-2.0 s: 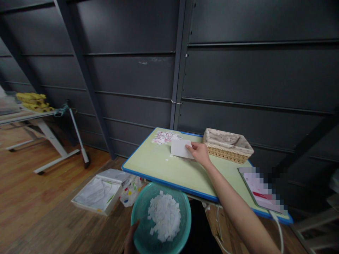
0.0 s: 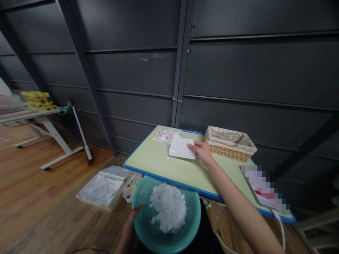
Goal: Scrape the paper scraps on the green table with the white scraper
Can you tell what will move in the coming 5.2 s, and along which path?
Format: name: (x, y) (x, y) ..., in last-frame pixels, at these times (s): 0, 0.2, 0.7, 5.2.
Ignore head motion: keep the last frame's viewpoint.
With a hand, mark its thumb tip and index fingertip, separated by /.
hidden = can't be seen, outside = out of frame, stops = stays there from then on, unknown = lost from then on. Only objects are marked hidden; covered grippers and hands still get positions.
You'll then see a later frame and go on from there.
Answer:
white scraper: (182, 148) (181, 150) (176, 162) (176, 155)
right hand: (188, 146)/(187, 146) (186, 147)/(185, 148) (183, 156)/(181, 157) (180, 150)/(179, 151)

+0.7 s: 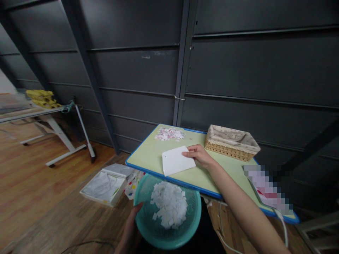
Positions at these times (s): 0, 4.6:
white scraper: (177, 161) (177, 154)
left hand: (146, 203)/(145, 195) (144, 207)/(147, 202)

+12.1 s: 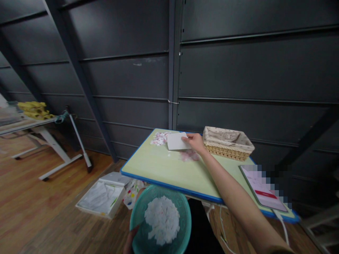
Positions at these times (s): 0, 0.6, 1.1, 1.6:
white scraper: (177, 141) (178, 145) (171, 156) (167, 163)
right hand: (183, 139)/(181, 137) (183, 140)/(181, 141) (176, 150)/(177, 152) (173, 156)/(171, 156)

